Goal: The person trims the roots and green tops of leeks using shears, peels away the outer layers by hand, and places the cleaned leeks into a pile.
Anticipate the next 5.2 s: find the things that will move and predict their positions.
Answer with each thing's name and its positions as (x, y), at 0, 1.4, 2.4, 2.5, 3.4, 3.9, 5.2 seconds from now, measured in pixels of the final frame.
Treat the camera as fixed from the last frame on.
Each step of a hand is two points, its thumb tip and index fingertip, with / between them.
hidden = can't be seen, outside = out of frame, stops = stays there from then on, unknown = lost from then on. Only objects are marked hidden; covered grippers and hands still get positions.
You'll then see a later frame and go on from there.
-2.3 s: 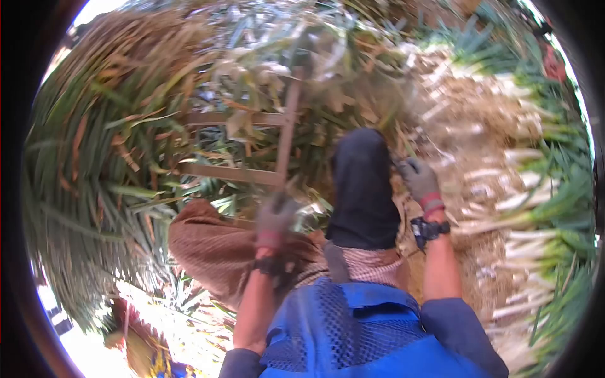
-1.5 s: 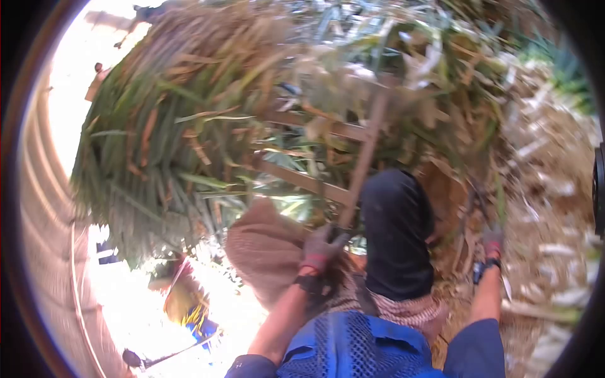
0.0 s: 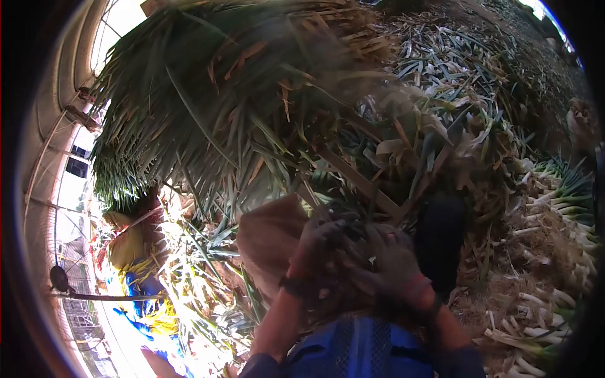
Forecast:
metal trimming tool with dark handle: (354, 241) (441, 154) (378, 156) (377, 157) (379, 195) (370, 191) (374, 155)
slender leek: hidden hidden hidden hidden (353, 178) (352, 159) (359, 154)
slender leek: hidden hidden hidden hidden (343, 183) (340, 162) (341, 148)
long white-stemmed leek: hidden hidden hidden hidden (334, 162) (332, 146) hidden
left hand: (340, 221)/(346, 206) (344, 223)/(348, 212) (281, 161)/(269, 158) (282, 161)/(272, 159) (338, 206)/(323, 201) (356, 189)/(349, 185) (364, 177)/(351, 174)
right hand: (356, 264)/(371, 224) (434, 174)/(445, 161) (387, 182)/(395, 158) (384, 182)/(392, 159) (390, 223)/(394, 190) (375, 212)/(376, 177) (371, 166)/(380, 141)

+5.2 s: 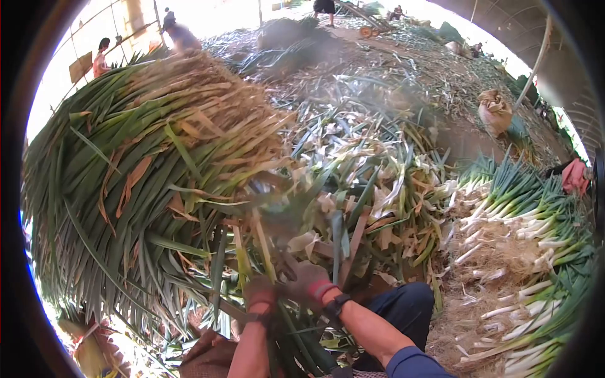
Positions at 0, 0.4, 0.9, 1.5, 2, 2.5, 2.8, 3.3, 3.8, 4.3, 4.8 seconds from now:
metal trimming tool with dark handle: (284, 269) (325, 261) (295, 289) (256, 274) (266, 285) (294, 299) (308, 305) (317, 283) (278, 304) (252, 262) (293, 334)
slender leek: (269, 265) (323, 264) (322, 273) stops
slender leek: (246, 269) (246, 269) (245, 272) (243, 281) (250, 293) (276, 311) (299, 309) (328, 279) stops
long white-stemmed leek: hidden hidden hidden hidden hidden (251, 308) (251, 308) (251, 308) (247, 286) (251, 291) (257, 303)
left hand: (281, 286)/(268, 284) (327, 295)/(315, 293) (254, 281)/(247, 281) (255, 299)/(250, 297) (265, 308)/(259, 306) (290, 324)/(281, 327) (318, 329)/(308, 320) (285, 295)/(277, 290) (266, 292)/(260, 290) (272, 309)/(261, 304) (276, 311)/(267, 315)
right hand: (283, 284)/(286, 251) (324, 283)/(328, 249) (302, 311)/(296, 274) (267, 289)/(258, 260) (279, 299)/(268, 270) (305, 317)/(295, 286) (317, 326)/(308, 293) (322, 310)/(316, 276) (291, 323)/(278, 292) (261, 272)/(252, 251) (314, 354)/(296, 324)

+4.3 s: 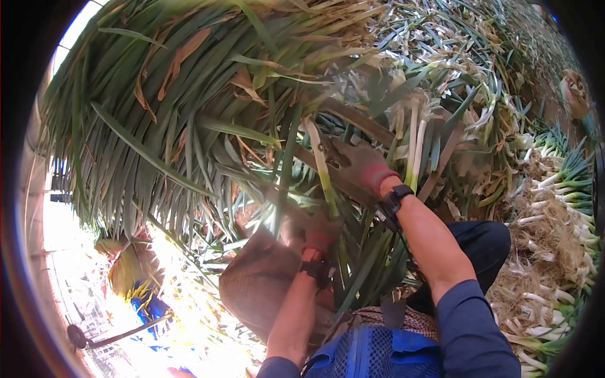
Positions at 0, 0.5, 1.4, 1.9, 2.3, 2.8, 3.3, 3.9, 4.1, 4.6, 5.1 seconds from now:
metal trimming tool with dark handle: (333, 153) (365, 251) (341, 175) (370, 191) (367, 174) (412, 171) (364, 187) (366, 192) (384, 180) (399, 189) (386, 183)
long white-stemmed leek: (328, 189) (333, 207) (330, 200) (353, 212) (365, 204) (424, 185) stops
curved leek: hidden hidden hidden hidden hidden hidden hidden hidden (323, 136) (363, 139) (371, 140)
left hand: (340, 215)/(327, 206) (345, 218)/(331, 221) (348, 220)/(332, 218) (362, 239)/(348, 230) (371, 238)/(355, 231) (366, 204)/(351, 193) (233, 180)/(207, 164) (258, 196)/(255, 189) (297, 218)/(288, 218) (351, 291)/(337, 287) (383, 201)/(376, 192)
right hand: (342, 167)/(334, 140) (381, 281)/(372, 240) (351, 191)/(344, 163) (382, 216)/(376, 178) (368, 197)/(367, 166) (410, 196)/(416, 160) (370, 217)/(370, 173) (368, 217)/(369, 174) (383, 212)/(389, 168) (400, 222)/(403, 179) (389, 205)/(389, 170)

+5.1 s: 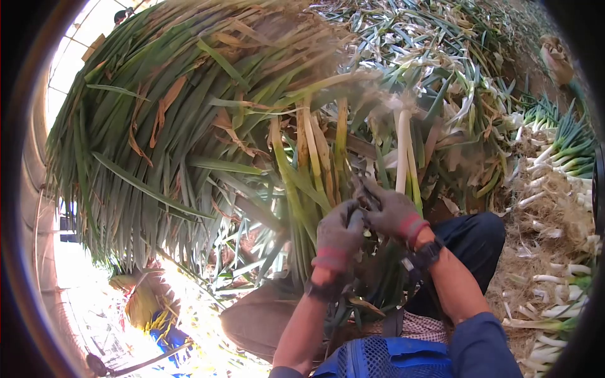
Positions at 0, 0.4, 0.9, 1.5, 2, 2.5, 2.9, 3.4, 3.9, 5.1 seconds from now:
metal trimming tool with dark handle: (364, 194) (357, 130) (364, 191) (361, 130) (380, 210) (383, 239) (381, 227) (372, 152) (387, 231) (375, 183)
curved leek: (340, 156) (339, 147) (340, 142) (352, 158) (351, 161) (349, 170) (347, 170) (347, 169) (349, 167) (364, 163)
left hand: (360, 212)/(354, 203) (343, 176)/(336, 161) (347, 164)/(331, 158) (359, 193)/(339, 183) (359, 196)/(336, 192) (357, 210)/(333, 198) (358, 211)/(333, 197) (357, 210)/(335, 196) (344, 196)/(337, 193) (364, 217)/(352, 195)
right hand: (369, 214)/(366, 180) (359, 147)/(359, 123) (371, 218)/(369, 180) (370, 150)/(368, 126) (391, 238)/(385, 202) (394, 268)/(386, 228) (393, 255)/(383, 218) (380, 174)/(378, 142) (397, 262)/(392, 224) (379, 210)/(376, 173)

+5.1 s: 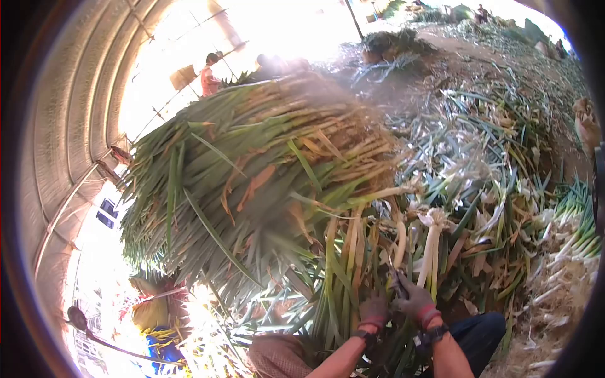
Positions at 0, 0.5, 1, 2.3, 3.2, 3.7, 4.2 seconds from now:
metal trimming tool with dark handle: (398, 282) (401, 288) (377, 296) (393, 296) (374, 307) (364, 275) (367, 283)
curved leek: (397, 265) (428, 284) (421, 281) stops
thin leek: (358, 269) (358, 269) (355, 257) (390, 275) stops
left hand: (387, 307)/(381, 289) (411, 343)/(405, 330) (359, 270)/(352, 270) (393, 315)/(381, 311) (358, 293)/(349, 288) (359, 294)/(347, 287) (359, 296)/(353, 292)
right hand: (396, 302)/(401, 274) (400, 309)/(405, 283) (382, 315)/(383, 284) (393, 312)/(399, 284) (376, 330)/(379, 297) (369, 290)/(366, 264) (372, 299)/(370, 272)

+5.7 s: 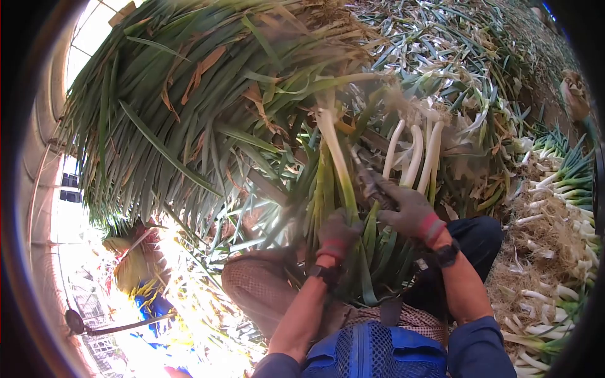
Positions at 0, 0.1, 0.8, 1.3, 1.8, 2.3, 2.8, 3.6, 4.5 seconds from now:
metal trimming tool with dark handle: (369, 180) (380, 184) (356, 195) (343, 153) (352, 206) (357, 219) (352, 136) (394, 211) (381, 192)
thick leek: (343, 180) (380, 184) (373, 152) stops
yellowish leek: (321, 175) (321, 175) (324, 148) (324, 154) (321, 161) (333, 161) (334, 161) (368, 161) (389, 159)
short-stemmed leek: hidden hidden hidden hidden hidden hidden hidden (329, 173) (296, 65)
left hand: (364, 223)/(351, 217) (380, 233)/(369, 226) (331, 169)/(317, 164) (336, 186)/(320, 183) (334, 191)/(320, 194) (340, 196)/(322, 197) (342, 199)/(324, 196) (372, 201)/(357, 199) (307, 92)/(306, 95)
right hand: (380, 215)/(378, 176) (391, 219)/(387, 178) (370, 226)/(364, 186) (349, 170)/(346, 145) (360, 230)/(352, 194) (374, 247)/(363, 210) (355, 148)/(355, 122) (404, 240)/(398, 197) (390, 220)/(386, 180)

